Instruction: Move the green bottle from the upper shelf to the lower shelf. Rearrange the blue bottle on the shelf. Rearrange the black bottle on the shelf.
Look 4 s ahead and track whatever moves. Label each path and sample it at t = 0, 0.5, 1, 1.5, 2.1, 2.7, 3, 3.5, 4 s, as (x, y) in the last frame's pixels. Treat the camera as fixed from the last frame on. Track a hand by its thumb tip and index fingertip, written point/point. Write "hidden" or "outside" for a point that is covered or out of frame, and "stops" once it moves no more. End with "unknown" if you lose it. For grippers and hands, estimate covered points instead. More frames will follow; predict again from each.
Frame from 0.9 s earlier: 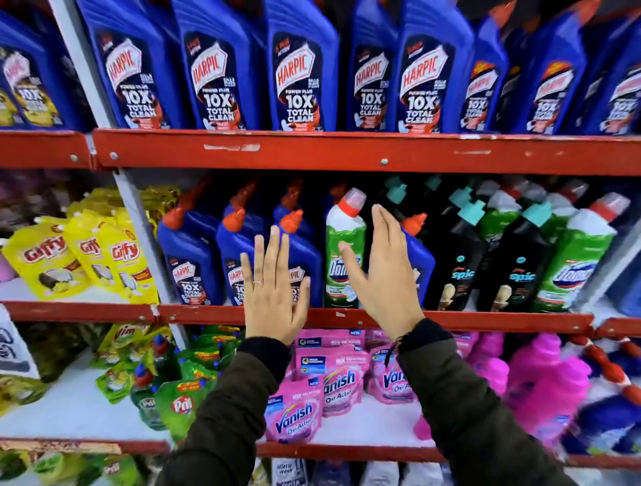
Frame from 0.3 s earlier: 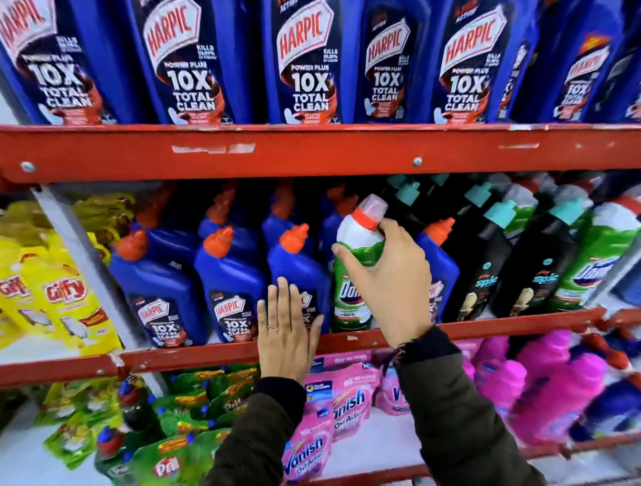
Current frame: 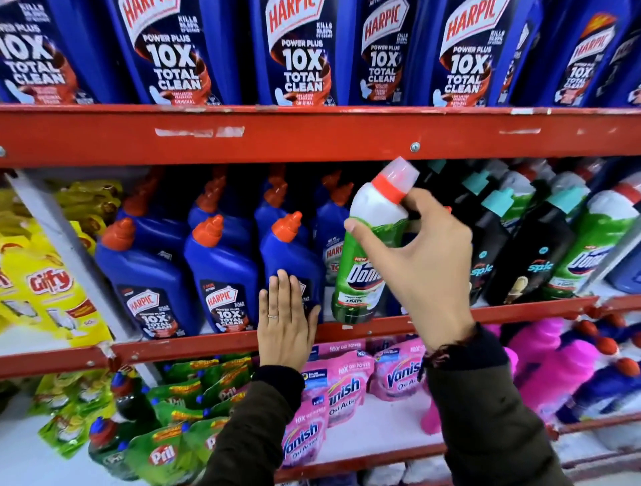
green and white Domex bottle: (369, 246) (372, 390) (360, 410) stops
blue Harpic bottle with orange cap: (424, 262) (424, 262) (424, 262) (424, 262) (387, 262) (352, 267) (357, 272) stops
black Spic bottle with teal cap: (535, 251) (535, 251) (535, 251) (535, 251) (535, 251) (535, 251) (535, 251) (531, 243) (564, 238)
right hand: (355, 218)/(385, 204) (355, 376)/(379, 354) (346, 413)/(371, 380) (403, 276)/(446, 254) (374, 239)/(405, 227) (327, 256)/(363, 231) (417, 233)/(435, 214) (524, 225)/(576, 215) (546, 210)/(600, 195)

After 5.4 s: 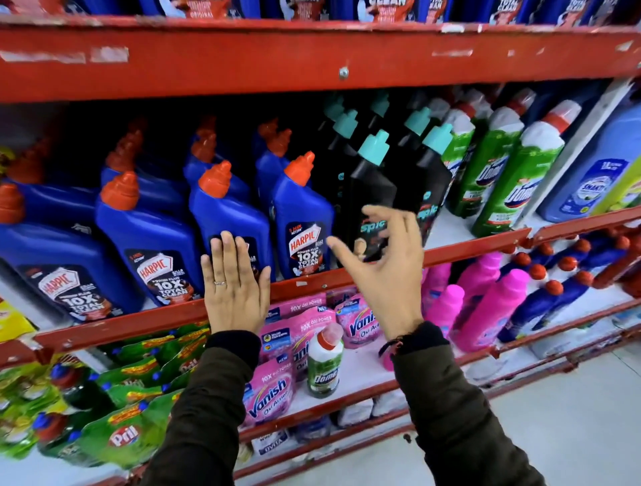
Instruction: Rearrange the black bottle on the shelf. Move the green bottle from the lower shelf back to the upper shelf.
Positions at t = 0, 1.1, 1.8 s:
green and white Domex bottle: (324, 362) (427, 252) (486, 178)
right hand: (337, 237)/(366, 214) (413, 237)/(450, 215) (477, 163)/(513, 138)

